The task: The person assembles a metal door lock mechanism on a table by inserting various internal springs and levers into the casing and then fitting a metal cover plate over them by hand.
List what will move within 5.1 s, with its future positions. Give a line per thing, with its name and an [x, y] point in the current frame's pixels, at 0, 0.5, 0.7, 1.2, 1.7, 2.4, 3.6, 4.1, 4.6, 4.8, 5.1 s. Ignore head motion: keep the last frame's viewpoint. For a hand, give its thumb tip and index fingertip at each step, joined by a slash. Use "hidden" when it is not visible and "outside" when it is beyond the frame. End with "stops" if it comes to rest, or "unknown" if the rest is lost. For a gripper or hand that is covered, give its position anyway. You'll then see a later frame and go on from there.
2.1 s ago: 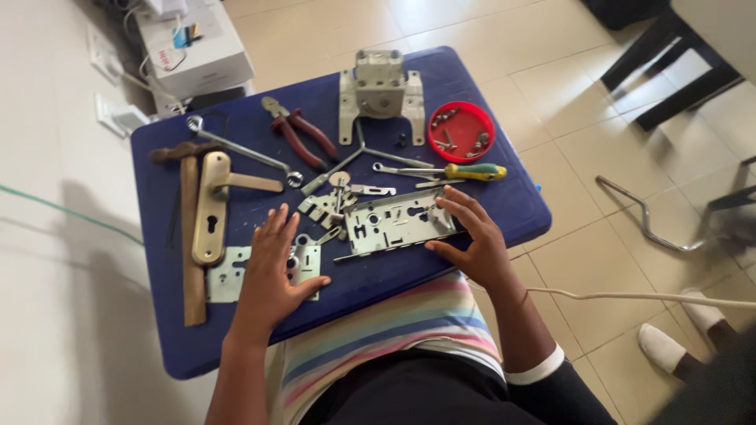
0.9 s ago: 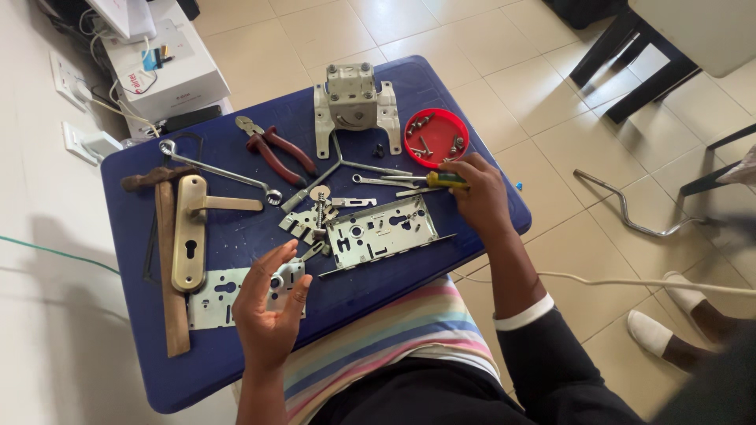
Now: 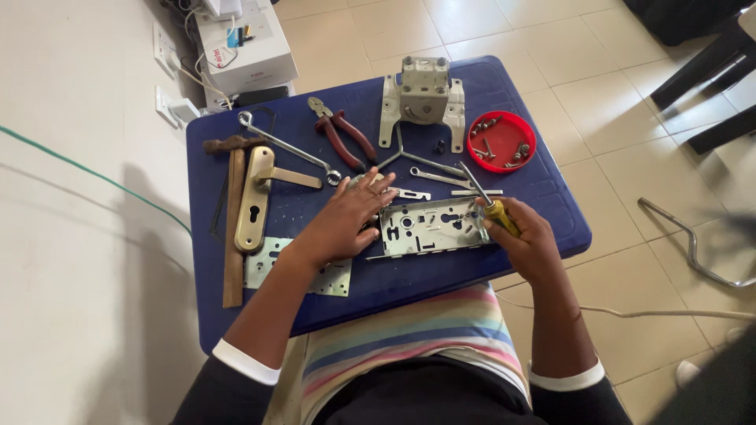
yellow and green screwdriver: [491, 205] [492, 208] [493, 209] [486, 209] [489, 209] [505, 202] [497, 179] stops
left hand: [375, 234]/[397, 190] [373, 232]/[393, 203] [372, 230]/[390, 202] [369, 234]/[386, 206] [368, 235]/[383, 208] [370, 239]/[379, 197] [318, 226]/[312, 204] [305, 230]/[302, 217] [345, 231]/[334, 214] [359, 236]/[347, 216] [361, 234]/[352, 208]
right hand: [485, 223]/[484, 200] [486, 223]/[488, 205] [485, 224]/[486, 204] [479, 224]/[481, 205] [482, 222]/[485, 203] [498, 217]/[508, 203] [507, 190]/[510, 167] [510, 184]/[522, 174] [480, 191]/[487, 178] [491, 190]/[501, 175] [489, 190]/[499, 176]

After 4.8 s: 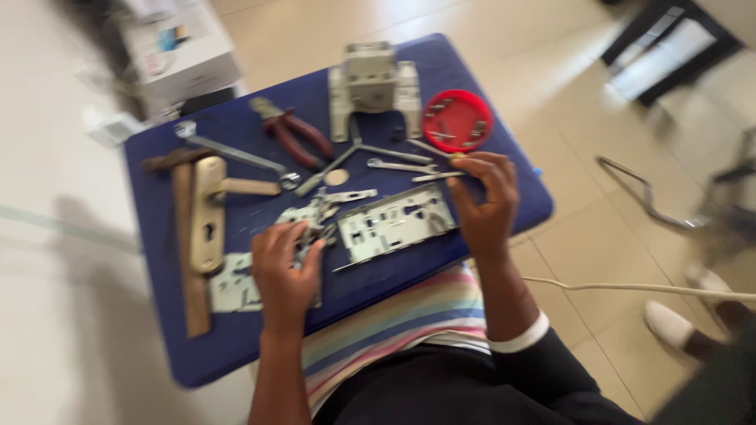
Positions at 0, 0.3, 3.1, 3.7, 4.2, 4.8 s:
left hand: [321, 242]/[305, 224] [324, 239]/[310, 214] [326, 216]/[318, 199] [301, 226]/[294, 209] [277, 245]/[268, 232] [287, 243]/[280, 229]

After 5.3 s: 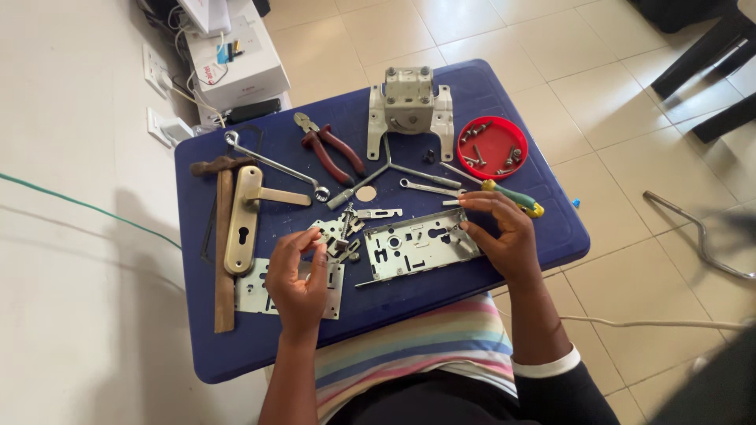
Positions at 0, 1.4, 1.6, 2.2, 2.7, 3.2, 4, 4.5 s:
small metal lock lever: [348, 250] [345, 252] [345, 251] [348, 236] [351, 229] [350, 226] [370, 219] [415, 236]
left hand: [324, 245]/[319, 230] [355, 264]/[346, 247] [354, 264]/[346, 247] [360, 238]/[351, 229] [360, 233]/[352, 231] [357, 228]/[351, 227] [364, 234]/[360, 231] [406, 252]/[400, 244]
right hand: [461, 226]/[465, 206] [457, 232]/[459, 213] [456, 233]/[458, 213] [466, 228]/[468, 210] [467, 227]/[469, 208] [469, 226]/[470, 208] [609, 243]/[515, 231] [430, 252]/[427, 218]

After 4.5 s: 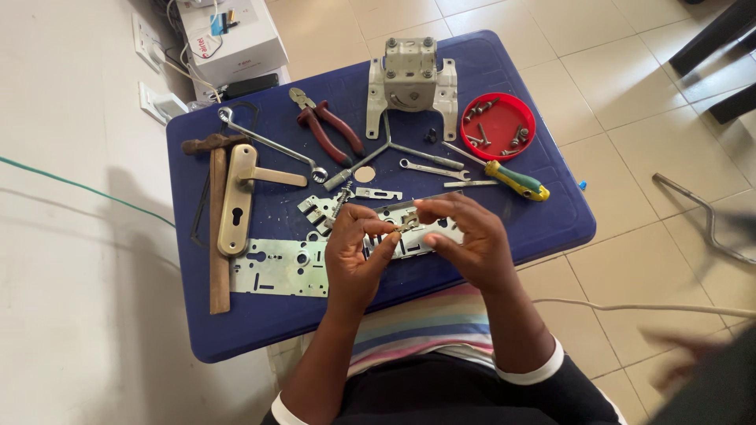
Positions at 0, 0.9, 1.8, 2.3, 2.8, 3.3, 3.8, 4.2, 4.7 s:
small metal lock lever: [409, 222] [413, 230] [416, 230] [410, 234] [445, 211] [435, 219] [418, 232] [423, 241] [419, 235]
left hand: [399, 238]/[393, 231] [407, 240]/[402, 235] [409, 241]/[405, 236] [406, 239]/[399, 232] [374, 233]/[364, 212] [408, 243]/[404, 226] stops
right hand: [423, 238]/[421, 203] [414, 237]/[410, 213] [417, 237]/[412, 219] [415, 241]/[410, 222] [444, 220]/[443, 198] [437, 230]/[435, 205] [422, 241]/[418, 217] [425, 239]/[422, 226] [425, 250]/[419, 222]

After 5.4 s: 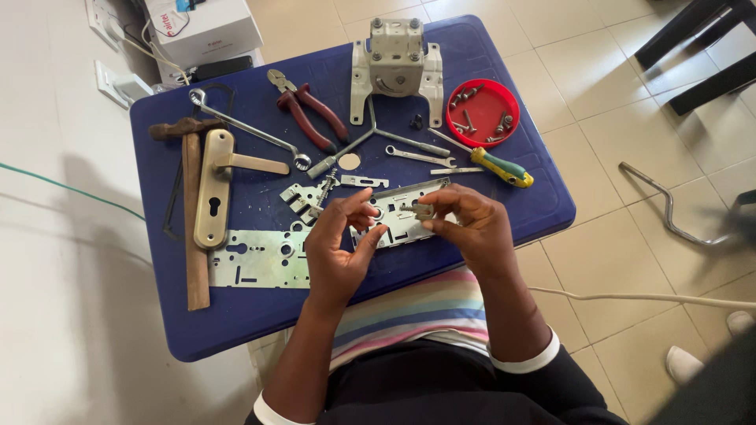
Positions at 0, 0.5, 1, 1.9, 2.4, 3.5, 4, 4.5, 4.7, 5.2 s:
small metal lock lever: [421, 211] [410, 207] [402, 209] stops
left hand: [388, 227]/[372, 192] [385, 232]/[372, 200] [383, 234]/[370, 202] [383, 235]/[371, 205] [383, 237]/[371, 205] [383, 238]/[372, 206] [383, 239]/[370, 205] [378, 238]/[368, 204] [370, 234]/[365, 197] [393, 209]/[389, 200]
right hand: [426, 228]/[422, 202] [414, 219]/[409, 195] [406, 220]/[403, 197] [410, 215]/[405, 196] stops

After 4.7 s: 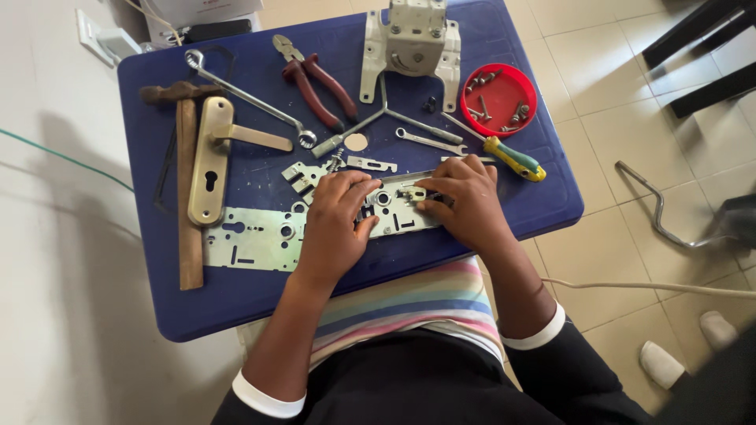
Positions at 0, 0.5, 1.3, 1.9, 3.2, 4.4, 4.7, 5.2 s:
left hand: [380, 221]/[379, 182] [406, 196]/[403, 187] [412, 219]/[404, 160] [402, 245]/[397, 171] [401, 245]/[398, 174] [402, 243]/[403, 195] stops
right hand: [418, 209]/[419, 186] [424, 207]/[418, 183] [417, 201]/[414, 180] [418, 203]/[410, 188] [414, 205]/[407, 193] [415, 196]/[404, 172] [414, 198]/[407, 177] [419, 202]/[417, 190]

